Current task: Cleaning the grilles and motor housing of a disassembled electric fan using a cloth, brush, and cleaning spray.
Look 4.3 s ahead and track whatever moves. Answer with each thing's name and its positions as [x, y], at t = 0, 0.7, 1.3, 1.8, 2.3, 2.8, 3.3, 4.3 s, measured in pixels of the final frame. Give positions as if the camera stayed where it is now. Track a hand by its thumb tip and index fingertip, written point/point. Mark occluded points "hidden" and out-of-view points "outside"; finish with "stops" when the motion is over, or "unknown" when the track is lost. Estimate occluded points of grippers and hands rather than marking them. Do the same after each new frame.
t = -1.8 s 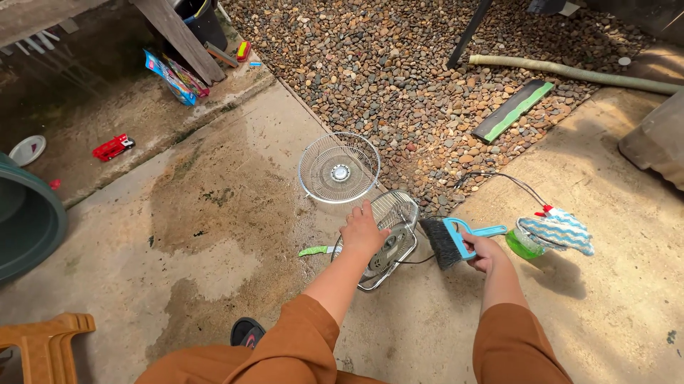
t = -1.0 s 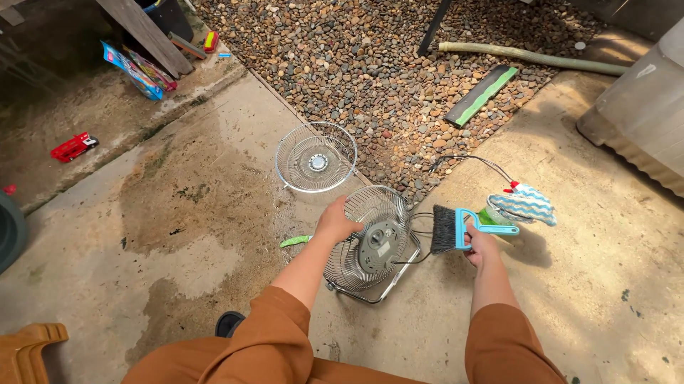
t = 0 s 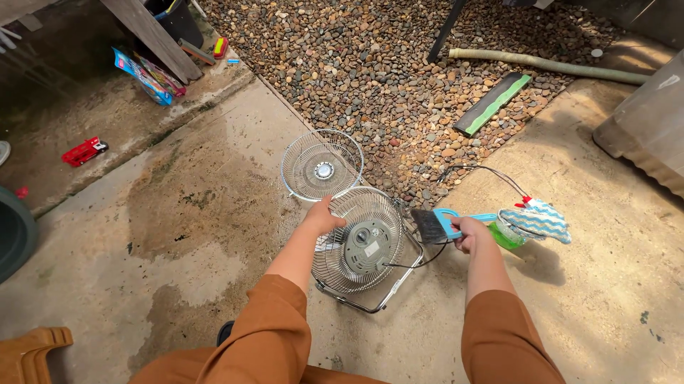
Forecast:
metal electric fan body: [360, 243] [360, 243] [354, 239] [354, 236] [345, 217] [356, 213] [362, 220] [393, 227]
blue hand brush with black bristles: [445, 224] [440, 235] [421, 239] [421, 240] [432, 216] [425, 191] [449, 183] [472, 200]
left hand: [345, 225]/[329, 194] [346, 225]/[328, 193] [342, 224]/[323, 191] [340, 224]/[322, 192] [331, 208]/[306, 180] [351, 202]/[328, 176] [358, 210]/[334, 183] [404, 228]/[376, 199]
right hand: [451, 218]/[451, 222] [445, 228]/[444, 232] [426, 232]/[426, 237] [427, 235]/[429, 240] [439, 213]/[436, 216] [429, 190]/[427, 197] [454, 182]/[451, 184] [476, 198]/[473, 202]

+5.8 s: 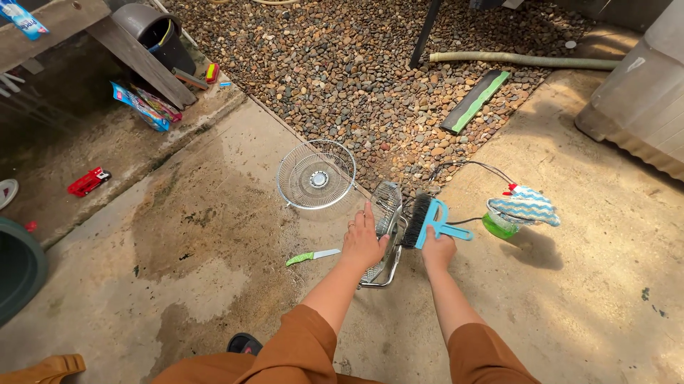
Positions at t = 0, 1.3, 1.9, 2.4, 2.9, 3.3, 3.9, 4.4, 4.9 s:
blue hand brush with black bristles: [430, 223] [418, 224] [444, 230] [421, 216] [419, 225] [427, 213] [438, 211] [419, 219] [445, 216]
left hand: [385, 240]/[364, 202] [383, 246]/[366, 201] [388, 227]/[369, 201] [386, 206]/[372, 201] [383, 211]/[371, 204] [388, 209]/[374, 204] [386, 209]/[373, 204] [385, 207]/[371, 203] [359, 195]/[357, 205]
right hand: [430, 226]/[432, 232] [420, 230]/[420, 238] [445, 234]/[439, 241] [423, 224]/[422, 229] [424, 230]/[421, 230] [432, 214]/[432, 227] [447, 210]/[444, 227] [425, 217]/[426, 235] [451, 212]/[453, 227]

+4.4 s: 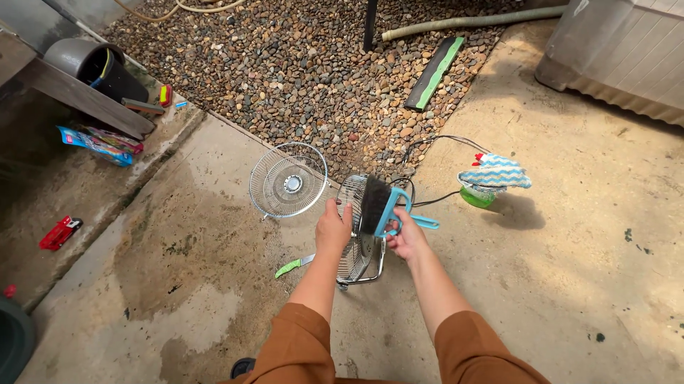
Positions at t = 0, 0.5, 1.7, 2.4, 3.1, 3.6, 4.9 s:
metal electric fan body: [360, 231] [346, 229] [336, 225] stops
blue hand brush with black bristles: [389, 211] [414, 203] [369, 229] [388, 238] [380, 251] [385, 254] [395, 216]
left hand: [350, 206]/[337, 204] [322, 199]/[323, 209] [316, 198]/[323, 206] stops
right hand: [395, 208]/[398, 225] [419, 199]/[423, 213] [372, 227]/[372, 228] [391, 238]/[400, 235] [390, 250]/[384, 263] [391, 252]/[387, 259] [398, 219]/[392, 230]

